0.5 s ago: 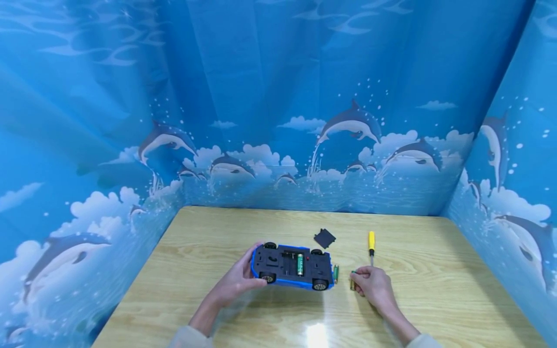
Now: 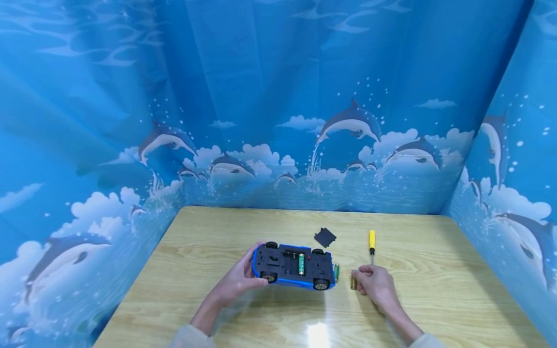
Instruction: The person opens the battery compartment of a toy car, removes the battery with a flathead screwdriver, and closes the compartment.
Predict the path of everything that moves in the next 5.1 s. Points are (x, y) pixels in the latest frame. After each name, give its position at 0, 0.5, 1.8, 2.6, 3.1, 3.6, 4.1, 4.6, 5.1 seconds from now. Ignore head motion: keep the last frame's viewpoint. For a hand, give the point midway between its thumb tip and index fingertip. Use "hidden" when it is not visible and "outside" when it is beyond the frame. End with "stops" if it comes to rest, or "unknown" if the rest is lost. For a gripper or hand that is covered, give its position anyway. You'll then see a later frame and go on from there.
green and gold AA battery: (301, 264) (305, 264) (308, 268) (309, 269) (310, 269) (309, 269) (310, 269) (359, 241) (374, 258)
right hand: (355, 273) (356, 257) (310, 259) (307, 264) (310, 261) (306, 267) (309, 267) (358, 240) (374, 252)

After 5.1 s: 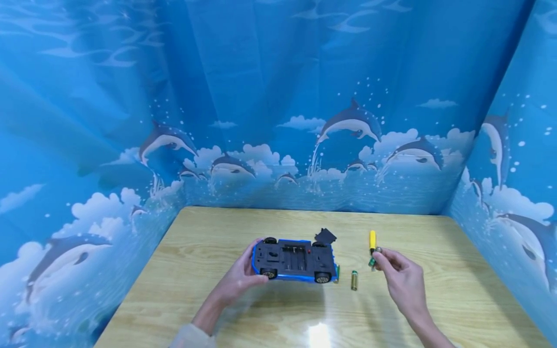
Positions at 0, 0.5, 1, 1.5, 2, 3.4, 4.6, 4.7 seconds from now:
blue toy car: (294, 260) (293, 257) (293, 257) (292, 256) (291, 257) (293, 259) (283, 260) (283, 260)
green and gold AA battery: (374, 258) (377, 270) (375, 279) (371, 285) stops
left hand: (263, 258) (261, 257) (262, 256) (261, 255) (259, 256) (262, 257) (251, 259) (251, 259)
right hand: (375, 252) (377, 266) (374, 276) (371, 283) (370, 286) (368, 285) (344, 232) (341, 232)

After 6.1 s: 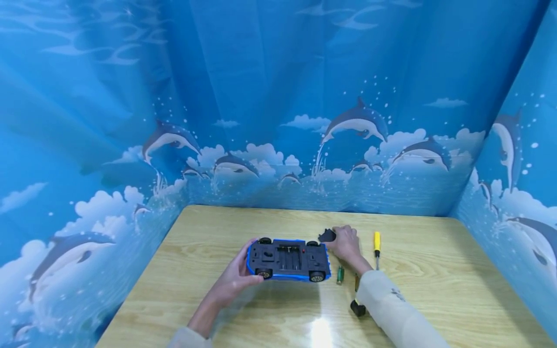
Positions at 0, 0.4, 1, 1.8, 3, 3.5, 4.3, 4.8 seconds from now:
black battery compartment cover: (327, 236) (326, 236) (329, 231) (316, 232) (304, 257) (304, 259) (303, 259) (300, 261)
right hand: (328, 236) (326, 237) (325, 230) (310, 232) (292, 255) (294, 258) stops

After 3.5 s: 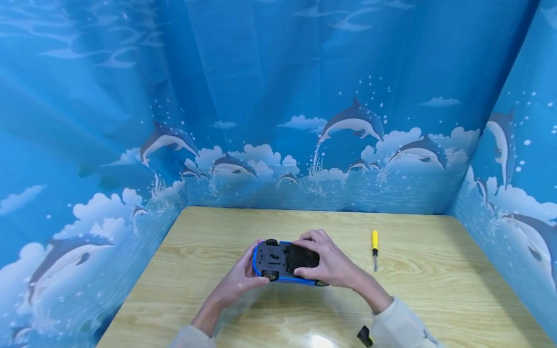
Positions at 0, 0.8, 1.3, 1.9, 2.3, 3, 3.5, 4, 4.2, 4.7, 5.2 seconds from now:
right hand: (291, 257) (292, 257) (292, 260) (293, 260) (294, 259) (326, 248) (330, 257) (327, 264) stops

